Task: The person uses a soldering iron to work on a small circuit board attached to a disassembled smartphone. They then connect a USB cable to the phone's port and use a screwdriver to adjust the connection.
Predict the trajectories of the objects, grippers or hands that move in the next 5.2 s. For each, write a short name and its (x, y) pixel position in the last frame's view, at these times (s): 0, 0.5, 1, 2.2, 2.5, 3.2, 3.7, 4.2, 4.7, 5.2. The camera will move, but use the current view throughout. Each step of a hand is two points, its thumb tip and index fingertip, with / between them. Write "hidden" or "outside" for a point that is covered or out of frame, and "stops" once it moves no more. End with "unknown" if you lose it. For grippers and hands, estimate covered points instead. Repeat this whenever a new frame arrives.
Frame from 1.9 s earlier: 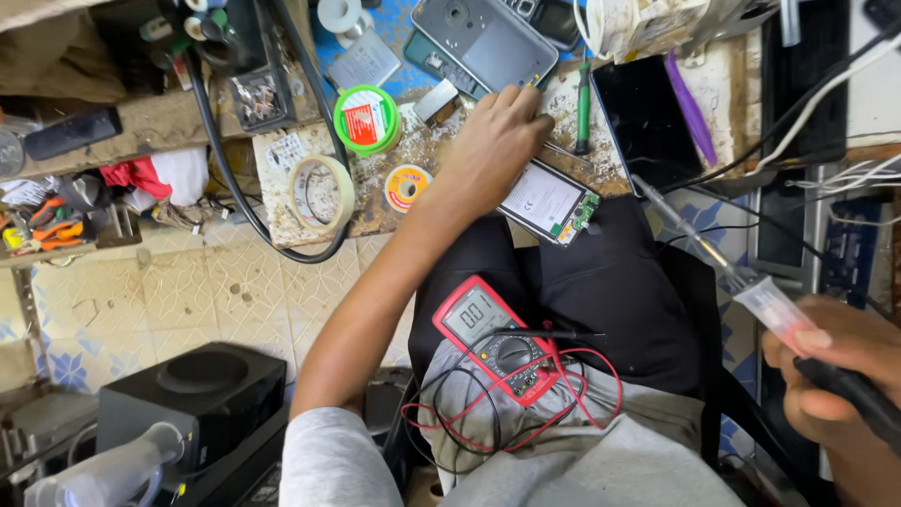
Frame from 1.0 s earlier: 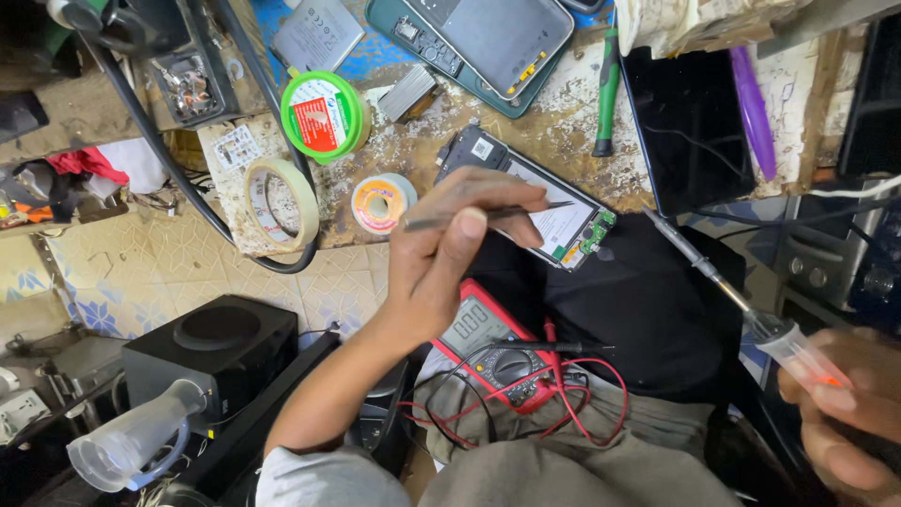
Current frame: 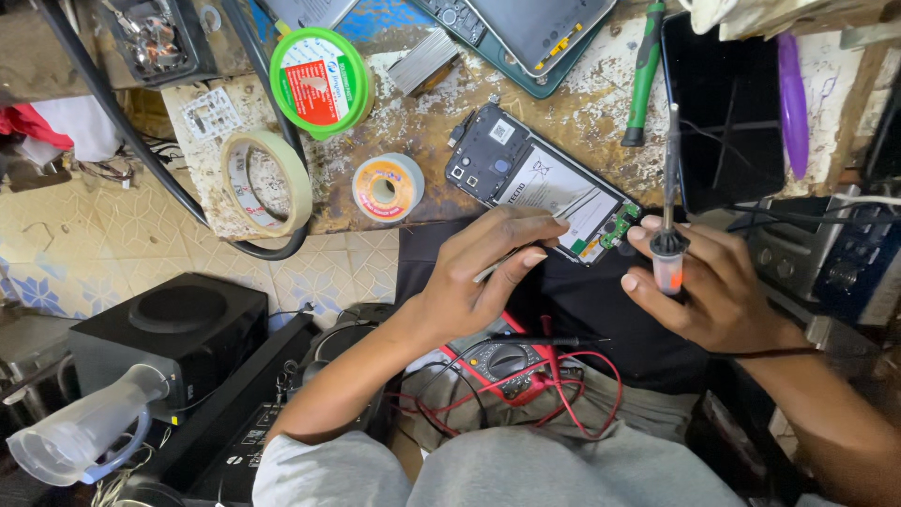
soldering iron with clear and black handle: (669, 246) (641, 224) (639, 224) (636, 224) (636, 221) stops
metal tweezers: (538, 232) (512, 229) (535, 219) (569, 238) (567, 239) (564, 237) (550, 238) (549, 233) (543, 236) (531, 225)
disassembled smartphone with green circuit board: (541, 183) (518, 178) stops
left hand: (533, 257)/(560, 232) (500, 248)/(534, 217) (544, 231)/(558, 209) (578, 257)/(588, 232) (575, 261)/(584, 236) (557, 260)/(568, 238) (548, 260)/(560, 238) (545, 253)/(561, 231) (540, 256)/(559, 237) (531, 236)/(544, 223)
right hand: (631, 271)/(631, 280) (616, 262)/(609, 262) stops

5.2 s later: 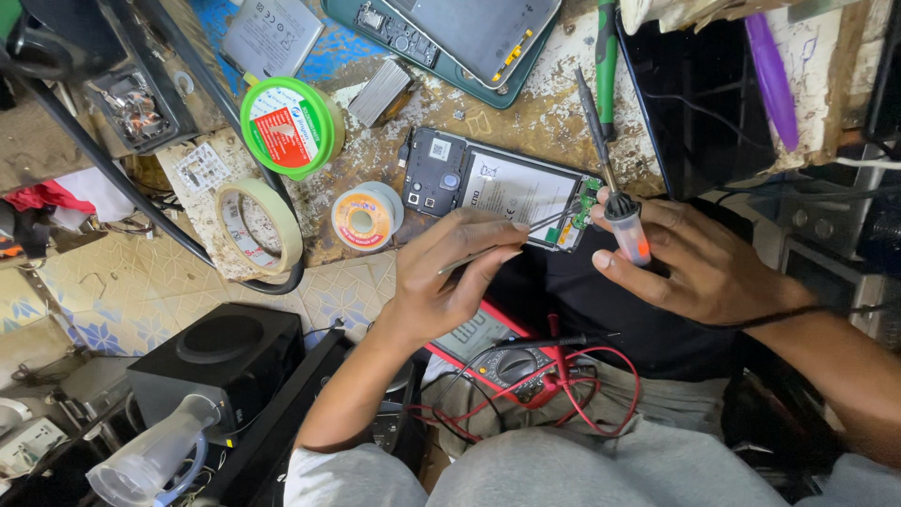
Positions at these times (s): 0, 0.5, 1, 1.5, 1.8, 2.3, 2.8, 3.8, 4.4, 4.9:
soldering iron with clear and black handle: (622, 211) (622, 210) (621, 210) (620, 210) (620, 210) (621, 209) (748, 310) (786, 248) (791, 230) (801, 224)
metal tweezers: (505, 241) (511, 229) (508, 214) (506, 213) (502, 212) (500, 213) (490, 216) (484, 229) stops
left hand: (507, 253)/(519, 237) (511, 240)/(536, 219) (500, 222)/(524, 210) (502, 222)/(526, 210) (497, 219)/(522, 207) (488, 223)/(518, 213) (474, 225)/(510, 215) (474, 237)/(505, 228) (478, 234)/(504, 229) (465, 235)/(499, 235)
right hand: (618, 259)/(601, 260) (618, 257)/(602, 259) (617, 254)/(600, 258) (617, 255)/(600, 258) (616, 253)/(601, 259) (616, 256)/(600, 260) (761, 397)/(724, 320) (817, 266)/(842, 271) (865, 266)/(835, 239) (867, 265)/(820, 256)

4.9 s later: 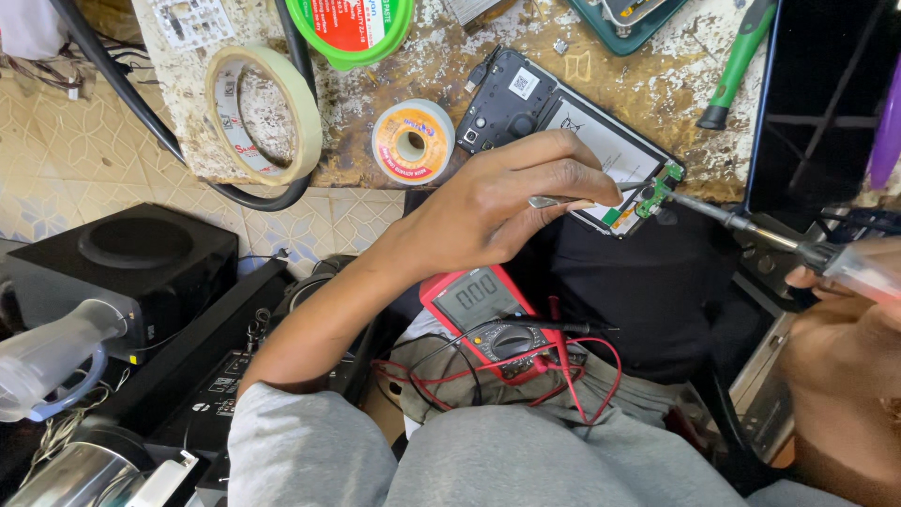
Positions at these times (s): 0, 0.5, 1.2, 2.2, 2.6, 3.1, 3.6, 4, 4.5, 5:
left hand: (573, 193)/(611, 202) (563, 196)/(606, 201) (563, 193)/(606, 203) (559, 196)/(605, 195) (562, 197)/(606, 194) (568, 194)/(606, 194) (567, 193)/(609, 193) (569, 192)/(606, 190) (570, 193)/(610, 185) (588, 193)/(624, 179)
right hand: (888, 314)/(823, 293) (878, 305)/(831, 281) (883, 321)/(840, 270) (875, 314)/(804, 282) (875, 317)/(804, 279) (878, 320)/(797, 282) (872, 311)/(808, 285) (874, 317)/(814, 286) (867, 307)/(816, 290) unknown

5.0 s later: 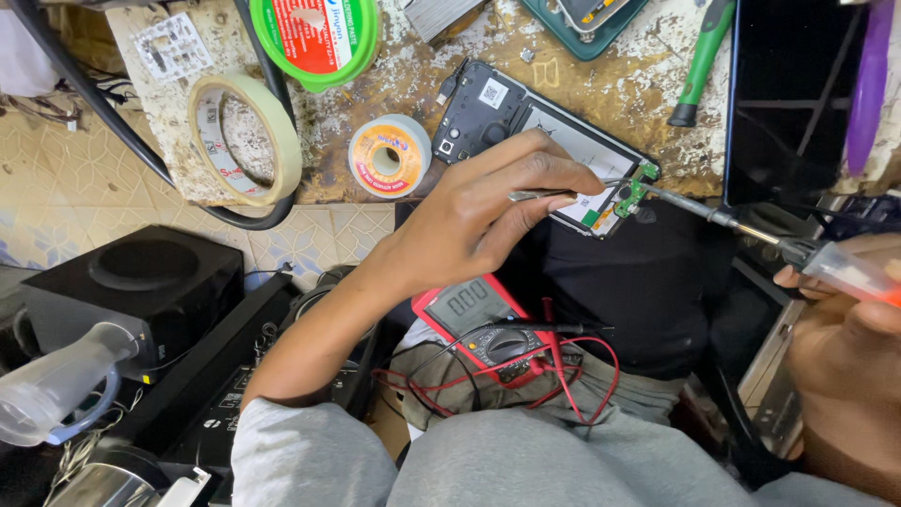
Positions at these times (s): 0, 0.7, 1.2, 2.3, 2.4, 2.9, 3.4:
soldering iron with clear and black handle: (805, 258) (789, 267) (767, 268) (782, 273) stops
metal tweezers: (567, 190) (582, 210) (626, 203) (640, 199) stops
left hand: (559, 202)/(595, 187) (581, 227)/(608, 201) (627, 217)/(652, 191) (644, 215)/(662, 195) stops

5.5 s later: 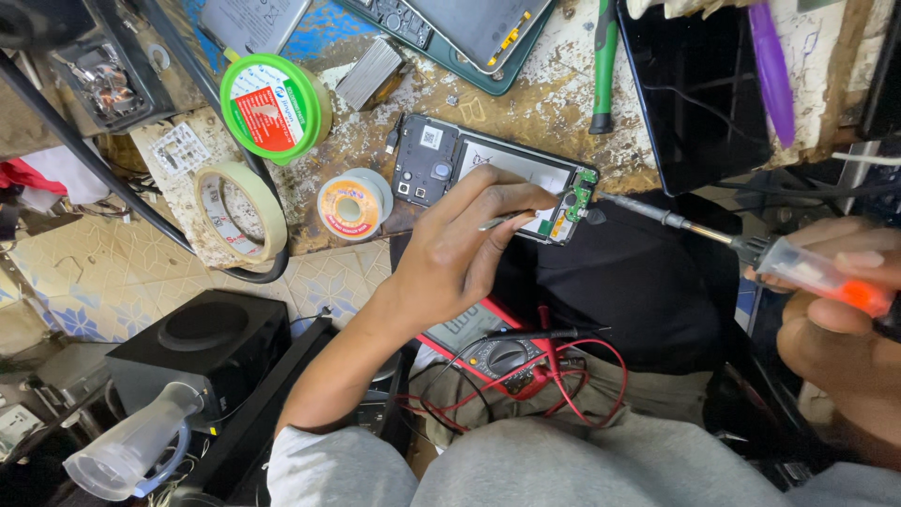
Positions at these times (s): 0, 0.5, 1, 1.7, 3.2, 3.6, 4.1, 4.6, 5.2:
soldering iron with clear and black handle: (760, 253) (761, 268) (759, 275) (751, 275) (745, 273) (747, 274) (741, 276) stops
metal tweezers: (521, 211) (503, 219) (496, 215) (513, 220) (519, 238) (512, 232) (505, 229) (509, 229) (512, 232)
left hand: (515, 222)/(547, 200) (486, 232)/(514, 215) (486, 226)/(515, 205) (503, 237)/(531, 210) (542, 231)/(557, 209) (532, 225)/(550, 212) stops
right hand: (815, 281)/(844, 291) (835, 256)/(857, 287) (773, 341)/(794, 342) (780, 323)/(772, 318) (794, 339)/(820, 280) (801, 346)/(828, 287) (792, 344)/(801, 288) (791, 348)/(823, 285) (788, 345)/(811, 283)

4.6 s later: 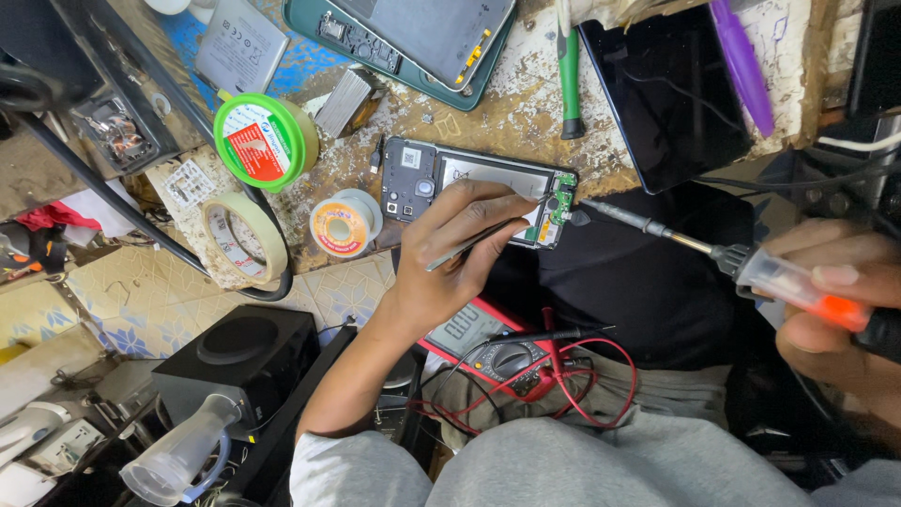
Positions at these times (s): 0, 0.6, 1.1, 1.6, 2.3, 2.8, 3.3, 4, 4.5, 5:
soldering iron with clear and black handle: (738, 263) (739, 263) (739, 262) (737, 260) (736, 262) (735, 262) (740, 272) (708, 272) (680, 272) (674, 273)
right hand: (795, 335)/(822, 268) (795, 332)/(813, 266) (793, 328)/(815, 264) (794, 333)/(817, 264) (796, 332)/(820, 266) (788, 332)/(817, 269) (809, 334)/(793, 299) (745, 326)/(761, 296) (709, 327)/(706, 298) (705, 325)/(700, 297)

